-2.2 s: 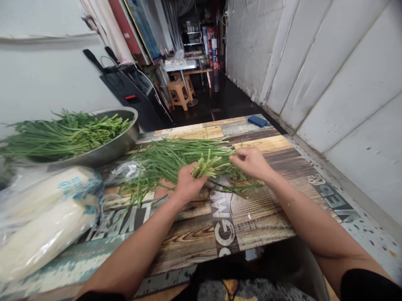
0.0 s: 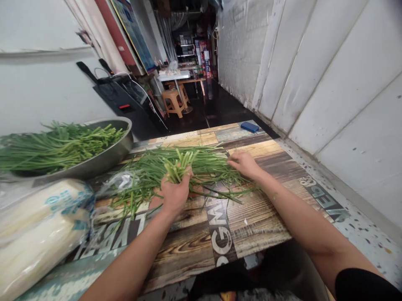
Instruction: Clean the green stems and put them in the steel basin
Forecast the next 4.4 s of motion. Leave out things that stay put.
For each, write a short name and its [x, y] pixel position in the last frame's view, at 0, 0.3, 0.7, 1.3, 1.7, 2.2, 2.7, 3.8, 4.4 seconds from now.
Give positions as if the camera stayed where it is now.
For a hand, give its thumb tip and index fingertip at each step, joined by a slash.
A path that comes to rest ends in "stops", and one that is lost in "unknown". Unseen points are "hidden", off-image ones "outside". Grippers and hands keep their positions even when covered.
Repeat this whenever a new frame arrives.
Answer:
bunch of green stems: [177, 170] [180, 170] [198, 174] [201, 176] [201, 176] [198, 174] [195, 174] [193, 171] [191, 171]
left hand: [190, 167]/[190, 172] [192, 169]/[191, 170] [202, 177]/[203, 172] [204, 178]/[206, 176] [206, 178]/[208, 172] [204, 179]/[202, 180] [203, 177]/[200, 178] [200, 174]/[201, 170] [197, 174]/[197, 169]
right hand: [228, 162]/[227, 164] [230, 158]/[227, 158] [218, 168]/[215, 169] [214, 175]/[212, 177] [218, 177]/[217, 179] [221, 168]/[218, 166] [221, 158]/[221, 162] [216, 169]/[216, 170] [219, 167]/[219, 168]

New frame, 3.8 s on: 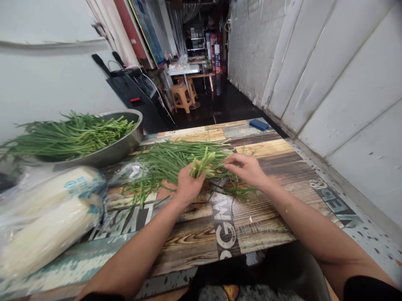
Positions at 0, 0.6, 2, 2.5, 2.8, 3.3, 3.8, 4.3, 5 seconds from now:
bunch of green stems: [200, 166] [199, 165] [205, 167] [200, 165] [196, 163] [186, 162] [194, 164] [215, 180] [197, 164]
left hand: [208, 169]/[208, 166] [204, 169]/[205, 164] [209, 173]/[210, 173] [209, 168]/[209, 167] [208, 165]/[208, 167] [198, 160]/[200, 164] [201, 165]/[202, 162] [210, 181]/[219, 179] [203, 168]/[202, 165]
right hand: [224, 166]/[223, 166] [227, 163]/[227, 165] [222, 167]/[222, 164] [221, 172]/[226, 179] [222, 179]/[227, 179] [226, 163]/[229, 167] [225, 164]/[229, 168] [224, 177]/[223, 180] [233, 159]/[232, 159]

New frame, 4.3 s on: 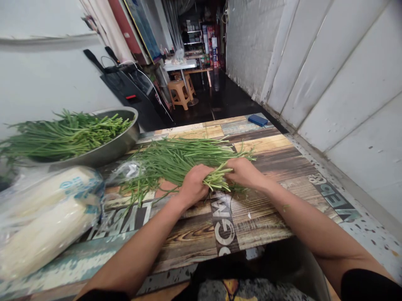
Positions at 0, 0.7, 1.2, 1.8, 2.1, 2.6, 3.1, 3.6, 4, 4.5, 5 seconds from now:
bunch of green stems: [214, 177] [195, 162] [201, 166] [198, 163] [200, 164] [198, 162] [200, 162] [193, 160] [200, 164] stops
left hand: [209, 179]/[217, 176] [201, 166]/[200, 163] [205, 168]/[207, 166] [205, 167]/[203, 166] [206, 168]/[204, 168] [206, 166]/[204, 166] [208, 169]/[205, 163] [203, 163]/[202, 161] [207, 169]/[204, 167] stops
right hand: [222, 174]/[222, 177] [231, 156]/[230, 156] [218, 167]/[218, 168] [221, 179]/[232, 179] [217, 164]/[224, 172] [232, 153]/[238, 163] [239, 165]/[244, 168] [231, 157]/[229, 158] [223, 163]/[220, 163] [235, 145]/[234, 151] [222, 158]/[225, 164]

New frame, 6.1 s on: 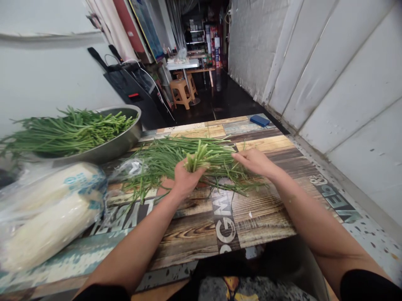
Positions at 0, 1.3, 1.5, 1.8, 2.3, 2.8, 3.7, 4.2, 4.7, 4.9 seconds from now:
bunch of green stems: [196, 159] [185, 160] [196, 160] [204, 164] [204, 162] [207, 166] [204, 163] [213, 174] [208, 165] [174, 145]
left hand: [208, 163]/[202, 161] [199, 158]/[196, 160] [206, 163]/[204, 159] [211, 169]/[209, 166] [210, 167]/[207, 164] [211, 171]/[211, 170] [211, 168]/[208, 167] [213, 175]/[218, 174] [207, 167]/[209, 166] [188, 145]/[192, 147]
right hand: [233, 155]/[240, 167] [239, 149]/[240, 150] [233, 157]/[233, 157] [227, 160]/[224, 156] [234, 156]/[241, 163] [225, 166]/[228, 169] [235, 146]/[241, 153] [224, 161]/[231, 168] [232, 147]/[235, 156] [214, 181]/[214, 155]

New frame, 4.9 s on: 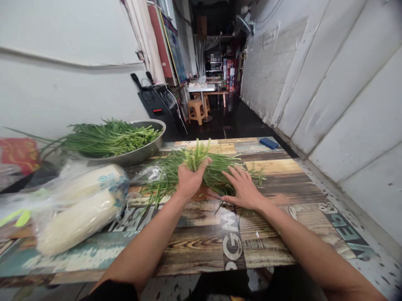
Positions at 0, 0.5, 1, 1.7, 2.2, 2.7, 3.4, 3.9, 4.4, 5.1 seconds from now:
bunch of green stems: [195, 158] [118, 110] outside [40, 104] [101, 136] hidden hidden hidden hidden hidden
right hand: [223, 194]/[224, 170] [227, 187]/[227, 177] [228, 187]/[228, 178] [230, 191]/[230, 180] [229, 189]/[229, 180] [260, 160]/[258, 164] [246, 171]/[245, 172] [240, 173]/[240, 175] [243, 169]/[245, 175] [248, 164]/[245, 173]

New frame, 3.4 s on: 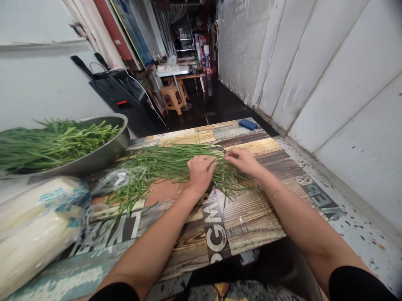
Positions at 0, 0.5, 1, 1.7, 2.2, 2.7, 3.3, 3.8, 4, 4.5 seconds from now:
right hand: [226, 158]/[226, 160] [219, 161]/[220, 163] [222, 157]/[226, 162] [226, 151]/[226, 160] [222, 160]/[226, 164] [230, 156]/[231, 162] [228, 158]/[232, 162] [222, 159]/[224, 156] [222, 160]/[225, 162] [234, 154]/[237, 157]

